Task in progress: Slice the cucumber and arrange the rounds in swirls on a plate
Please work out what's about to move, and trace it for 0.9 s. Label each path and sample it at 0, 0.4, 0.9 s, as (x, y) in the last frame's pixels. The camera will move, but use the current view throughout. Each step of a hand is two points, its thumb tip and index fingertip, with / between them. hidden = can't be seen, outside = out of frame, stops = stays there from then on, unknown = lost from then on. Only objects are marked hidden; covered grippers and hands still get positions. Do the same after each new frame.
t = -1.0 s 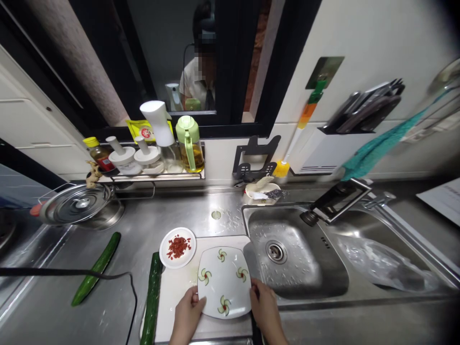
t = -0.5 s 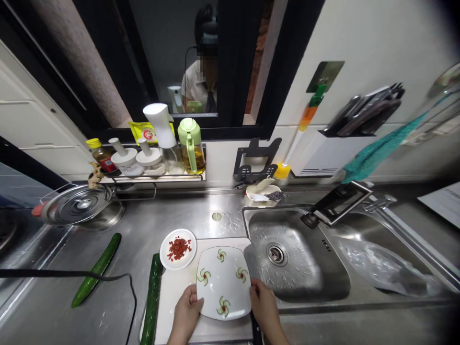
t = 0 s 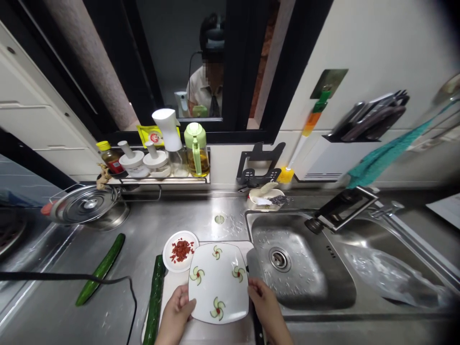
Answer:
right hand: (249, 286)/(244, 282) (244, 284)/(242, 282) (239, 289)/(243, 278)

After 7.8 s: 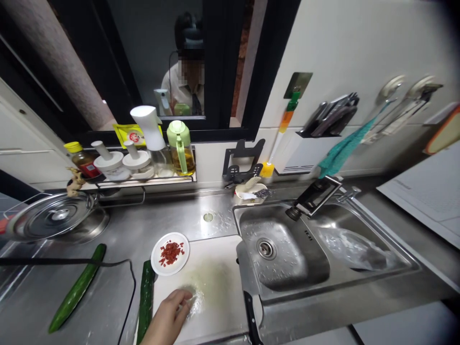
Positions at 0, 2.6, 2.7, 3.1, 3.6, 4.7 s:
dark green cucumber with cut end: (146, 301) (146, 301) (146, 301) (146, 301) (146, 301) (179, 316)
kitchen knife with black handle: (248, 286) (248, 286) (248, 286) (248, 286) (248, 286) (247, 272)

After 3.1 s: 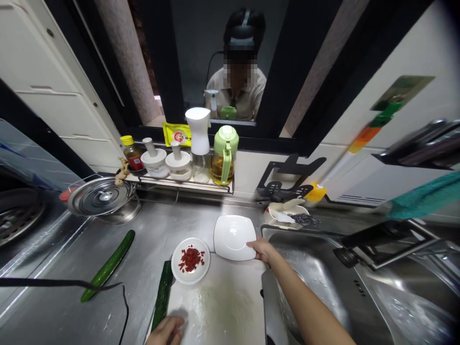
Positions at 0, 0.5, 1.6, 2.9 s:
dark green cucumber with cut end: (162, 297) (162, 297) (189, 336) (187, 343)
kitchen knife with black handle: (271, 307) (271, 307) (274, 316) (246, 319)
right hand: (244, 237)/(244, 238) (251, 245)/(256, 245) outside/(274, 331) outside/(251, 332)

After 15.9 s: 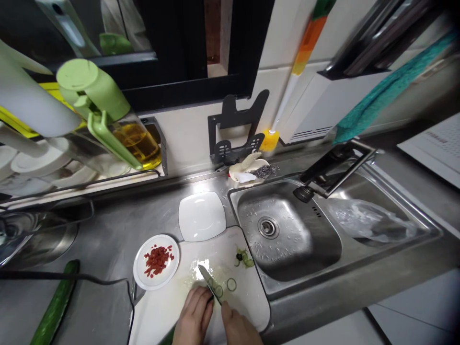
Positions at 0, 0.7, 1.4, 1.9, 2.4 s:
dark green cucumber with cut end: (170, 337) outside outside outside outside
kitchen knife with black handle: (212, 287) (233, 284) (237, 290) (240, 294) (245, 290)
left hand: (210, 304)/(213, 292) (211, 305)/(214, 294) (209, 305)/(212, 294) (216, 303)/(219, 292) (231, 290)/(238, 282)
right hand: (233, 320)/(222, 305) (259, 327)/(241, 299) unknown

